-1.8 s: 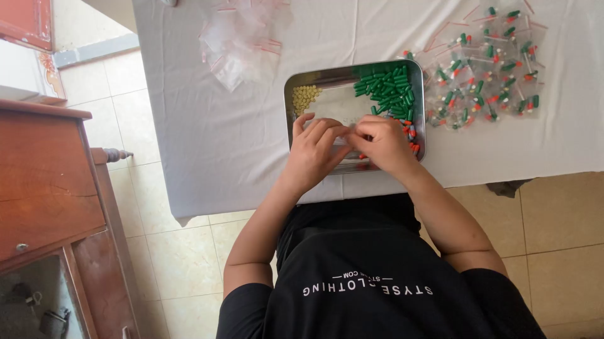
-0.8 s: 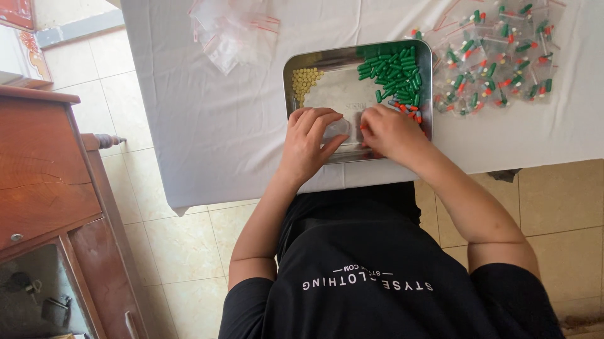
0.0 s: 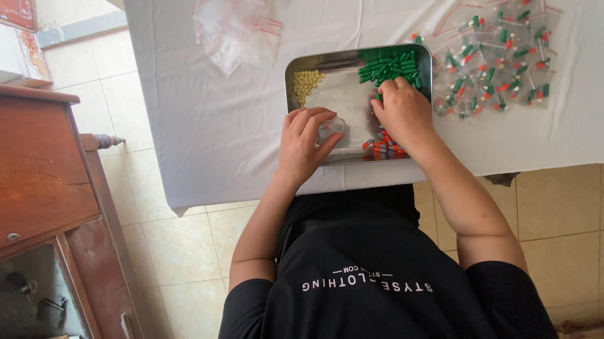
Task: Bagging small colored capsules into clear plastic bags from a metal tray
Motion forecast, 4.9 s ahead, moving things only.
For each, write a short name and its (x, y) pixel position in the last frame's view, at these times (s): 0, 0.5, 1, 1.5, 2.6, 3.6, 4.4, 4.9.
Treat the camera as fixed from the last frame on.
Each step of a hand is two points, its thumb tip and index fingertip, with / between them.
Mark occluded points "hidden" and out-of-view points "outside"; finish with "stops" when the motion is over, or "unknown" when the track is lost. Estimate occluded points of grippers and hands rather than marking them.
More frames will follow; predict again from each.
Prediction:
small clear zip bag: (330, 129) (330, 136) (321, 130) (284, 135) (260, 140) (299, 139) (342, 145) (349, 137)
left hand: (341, 133)/(333, 115) (341, 141)/(331, 122) (331, 135)/(320, 117) (300, 134)/(282, 120) (274, 139)/(256, 125) (309, 142)/(293, 126) (343, 126)/(341, 129) (341, 117)/(343, 119)
right hand: (377, 101)/(384, 94) (363, 116)/(364, 107) (340, 120)/(336, 113) (330, 77)/(325, 70) (315, 134)/(312, 131) (309, 129)/(309, 121) (347, 128)/(346, 133) (354, 115)/(355, 118)

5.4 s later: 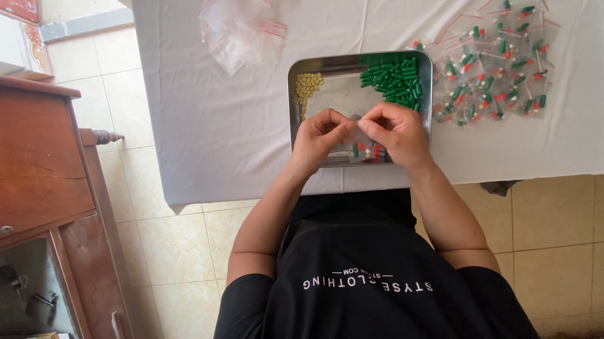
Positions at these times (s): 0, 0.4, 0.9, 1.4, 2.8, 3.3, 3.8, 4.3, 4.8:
small clear zip bag: (361, 141) (376, 141) (492, 75) (528, 71) hidden hidden hidden hidden hidden
small clear zip bag: hidden hidden hidden (227, 59) (337, 109) (337, 103) (355, 114) (356, 110) (357, 127)
left hand: (352, 124)/(350, 126) (361, 125)/(359, 124) (206, 70)/(210, 72) (214, 58)/(209, 58) (333, 110)/(339, 106) (343, 112)/(339, 113) (346, 117)/(344, 121) (354, 119)/(344, 121) (359, 123)/(364, 113)
right hand: (360, 126)/(362, 128) (375, 119)/(378, 121) (517, 59)/(516, 60) (545, 45)/(550, 41) (344, 119)/(343, 107) (344, 117)/(343, 105) (364, 114)/(354, 110) (359, 109)/(355, 105) (353, 122)/(353, 119)

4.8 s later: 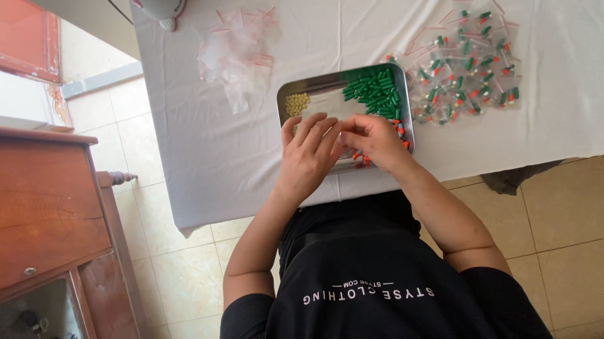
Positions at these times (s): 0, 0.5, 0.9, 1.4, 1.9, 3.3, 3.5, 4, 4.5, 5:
small clear zip bag: (340, 138) (345, 136) (351, 134) (327, 134) (343, 123) (324, 114) (317, 119) (264, 136) (280, 134) (287, 138)
green capsule: hidden hidden hidden hidden hidden (347, 99) (327, 114) (258, 140) (256, 144) (254, 147)
left hand: (340, 134)/(341, 124) (349, 139)/(347, 119) (352, 137)/(353, 118) (337, 136)/(333, 119) (357, 127)/(350, 103) (337, 115)/(326, 97) (332, 120)/(323, 104) (279, 137)/(262, 123) (294, 137)/(278, 123) (299, 138)/(284, 122)
right hand: (337, 135)/(337, 132) (343, 130)/(350, 135) (353, 128)/(361, 131) (370, 138)/(373, 134) (365, 112)/(368, 103) (355, 101)/(354, 93) (327, 112)/(330, 104) (312, 105)/(309, 101) (307, 106)/(309, 103) (295, 129)/(292, 127)

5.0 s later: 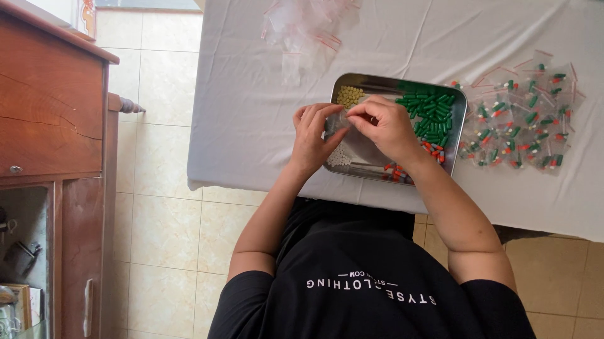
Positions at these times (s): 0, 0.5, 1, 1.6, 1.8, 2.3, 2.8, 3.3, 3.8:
small clear zip bag: (336, 124) (307, 120) (322, 126) (358, 130) (367, 132) (385, 140) (400, 141) (410, 138) (462, 120)
green capsule: (302, 122) (298, 125) (313, 130) hidden hidden hidden hidden hidden hidden
left hand: (347, 128)/(340, 107) (321, 124)/(308, 106) (336, 132)/(327, 112) (367, 135)/(361, 114) (371, 136)/(368, 116) (380, 126)/(378, 125) (392, 128)/(389, 126) (393, 124)/(389, 121) (362, 99)/(358, 95)
right hand: (349, 118)/(348, 115) (351, 138)/(349, 135) (352, 132)/(351, 131) (368, 128)/(367, 127) (378, 131)/(377, 127) (392, 128)/(390, 126) (399, 125)/(397, 127) (403, 123)/(403, 122) (470, 110)/(468, 111)

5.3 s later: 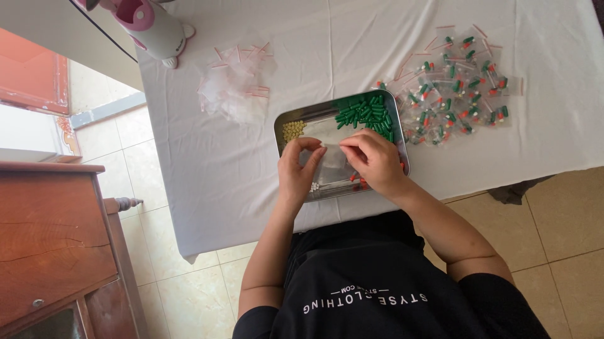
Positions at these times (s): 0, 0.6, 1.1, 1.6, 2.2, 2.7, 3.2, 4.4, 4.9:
small clear zip bag: (332, 160) (324, 158) (325, 144) (321, 147) (330, 150) (335, 157) (342, 160) (331, 164) (338, 162)
left hand: (325, 149)/(318, 145) (324, 148)/(324, 143) (323, 151)/(322, 146) (323, 155)/(320, 157) (328, 154)/(325, 136) (336, 155)/(336, 137) (340, 159)/(341, 147) (338, 166)/(331, 150) (346, 166)/(340, 150)
right hand: (341, 146)/(338, 141) (327, 152)/(327, 145) (327, 153)/(324, 144) (329, 148)/(327, 146) (334, 147)/(328, 143) (332, 148)/(336, 146) (338, 159)/(339, 155) (355, 178)/(350, 173) (351, 157)/(351, 149)

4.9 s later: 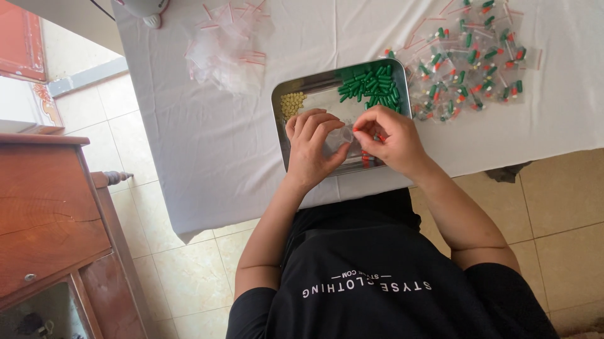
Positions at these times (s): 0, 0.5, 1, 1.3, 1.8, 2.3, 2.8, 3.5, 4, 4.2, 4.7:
small clear zip bag: (339, 138) (320, 133) (318, 136) (317, 136) (292, 141) (280, 139) (280, 139) (267, 139) (270, 141) (274, 141) (293, 144)
orange and grey capsule: (353, 132) (319, 131) (318, 135) (315, 135) hidden hidden hidden hidden hidden hidden hidden
green capsule: hidden hidden hidden (342, 121) (299, 136) (281, 137) (273, 137) (262, 137) (266, 143) (270, 143) (288, 144)
left hand: (349, 143)/(343, 126) (332, 136)/(323, 120) (329, 138)/(319, 123) (327, 138)/(317, 123) (306, 141)/(294, 128) (291, 145)/(276, 129) (290, 140)/(275, 124) (277, 139)/(261, 124) (280, 144)/(266, 129) (284, 145)/(270, 130) (304, 150)/(291, 131)
right hand: (354, 133)/(355, 124) (377, 108)/(379, 100) (370, 111)/(374, 104) (345, 127)/(342, 114) (304, 132)/(300, 130) (308, 107)/(304, 101) (302, 104)/(303, 101) (313, 142)/(310, 140) (310, 153)/(308, 149) (308, 151)/(307, 148) (300, 138)/(297, 132)

